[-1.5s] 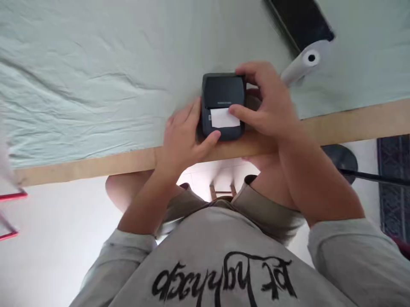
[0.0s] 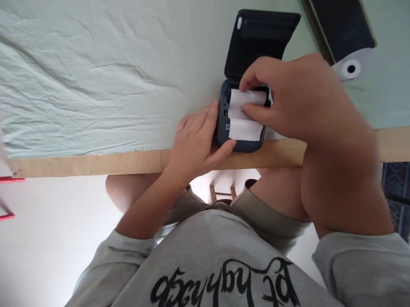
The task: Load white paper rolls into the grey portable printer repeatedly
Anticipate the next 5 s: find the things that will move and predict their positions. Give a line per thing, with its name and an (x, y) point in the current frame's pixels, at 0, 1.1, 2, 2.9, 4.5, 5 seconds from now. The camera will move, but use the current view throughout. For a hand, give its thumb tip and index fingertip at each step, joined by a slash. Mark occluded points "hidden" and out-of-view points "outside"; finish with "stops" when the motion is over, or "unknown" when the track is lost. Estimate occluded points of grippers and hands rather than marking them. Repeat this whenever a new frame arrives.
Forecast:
thin white paper roll with wide black core: (247, 101) (294, 89) (286, 88) stops
thicker white paper roll with narrow core: (347, 69) (347, 69) (328, 77) (328, 75) hidden (332, 70)
right hand: (251, 106)/(242, 93) (268, 101)/(283, 84) (306, 102)/(320, 74) (313, 98)/(342, 56) unknown

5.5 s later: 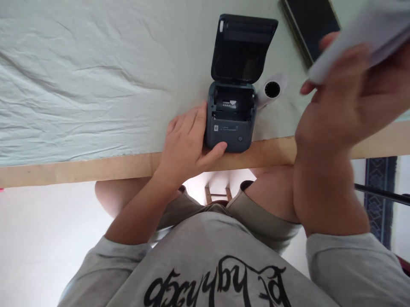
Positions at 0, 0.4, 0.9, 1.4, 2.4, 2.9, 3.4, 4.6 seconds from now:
thicker white paper roll with narrow core: (274, 84) (240, 92) (232, 106) (229, 114) (232, 130) stops
left hand: (225, 143)/(211, 105) (226, 144)/(211, 105) (227, 143)/(210, 106) (222, 131)/(213, 107) (220, 133)/(208, 105) (221, 135)/(211, 106) (226, 138)/(218, 103) (230, 140)/(223, 110)

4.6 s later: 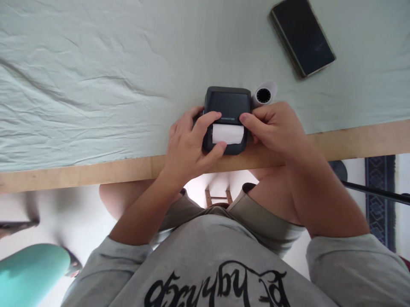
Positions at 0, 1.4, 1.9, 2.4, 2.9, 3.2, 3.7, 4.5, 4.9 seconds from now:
thicker white paper roll with narrow core: (228, 133) (228, 133) (228, 133) (228, 133) (228, 133) (228, 133) (228, 133) (226, 115) (241, 103)
left hand: (226, 143)/(219, 115) (225, 156)/(218, 117) (230, 158)/(207, 106) (228, 158)/(206, 108) (227, 158)/(210, 109) (227, 156)/(207, 109) (221, 144)/(207, 110) stops
right hand: (233, 117)/(259, 137) (231, 119)/(258, 135) (238, 108)/(251, 137) (239, 100)/(251, 135) (235, 111)/(250, 137) (232, 129)/(256, 137) (246, 98)/(260, 102) (237, 111)/(225, 106) (251, 119)/(250, 96)

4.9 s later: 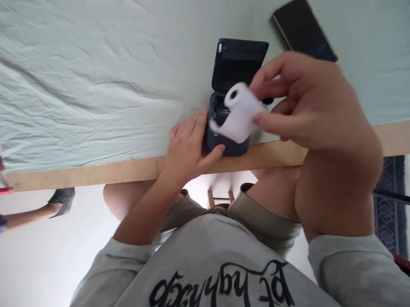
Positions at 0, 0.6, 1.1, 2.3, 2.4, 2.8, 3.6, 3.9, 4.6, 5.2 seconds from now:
thin white paper roll with wide black core: (267, 101) (267, 101) (267, 101) (262, 107) (263, 109) (261, 104) (273, 103) (278, 96) (234, 98) (230, 107)
thicker white paper roll with narrow core: (243, 104) (313, 88) (297, 86) (309, 83) stops
right hand: (254, 120)/(252, 98) (281, 95)/(306, 91) (284, 100)/(293, 76) (261, 118)/(251, 102) (260, 120)/(250, 104) (260, 111)/(256, 92) (265, 107)/(270, 78) (266, 105)/(274, 69) (230, 105)/(233, 100) (235, 109)/(237, 114)

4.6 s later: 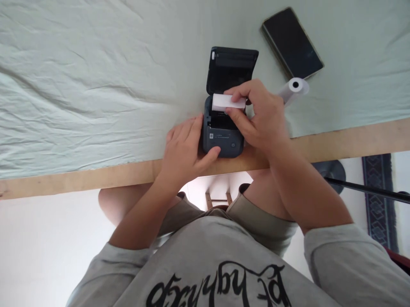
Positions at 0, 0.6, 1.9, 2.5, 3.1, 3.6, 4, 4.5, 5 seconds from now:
thin white paper roll with wide black core: (228, 103) (225, 112) (226, 138) stops
left hand: (217, 146)/(202, 115) (216, 147)/(204, 115) (217, 145)/(206, 114) (217, 146)/(205, 115) (219, 149)/(216, 120) (218, 147)/(205, 111) (223, 158)/(204, 115) (228, 162)/(206, 115) (225, 155)/(206, 115)
right hand: (225, 110)/(227, 105) (229, 114)/(231, 118) (248, 102)/(255, 69) (252, 103)/(246, 84) (229, 119)/(223, 99) (230, 116)/(225, 96) (238, 115)/(230, 97) (245, 136)/(237, 97) (242, 125)/(238, 97)

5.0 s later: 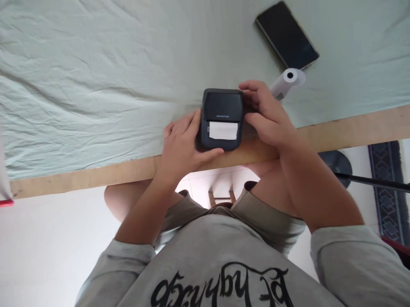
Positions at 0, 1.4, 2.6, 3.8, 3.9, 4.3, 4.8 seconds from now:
thin white paper roll with wide black core: (223, 130) (223, 112) (317, 79) (320, 83) stops
thicker white paper roll with narrow core: (284, 84) (284, 84) (284, 84) (266, 95) (265, 96) (260, 98) (252, 100)
left hand: (224, 150)/(204, 111) (219, 143)/(204, 113) (214, 140)/(201, 110) stops
right hand: (239, 119)/(233, 92) (223, 117)/(219, 107) (304, 99)/(322, 66) (252, 109)/(265, 94) (253, 111)/(264, 93) (251, 113)/(257, 89) (248, 116)/(256, 89)

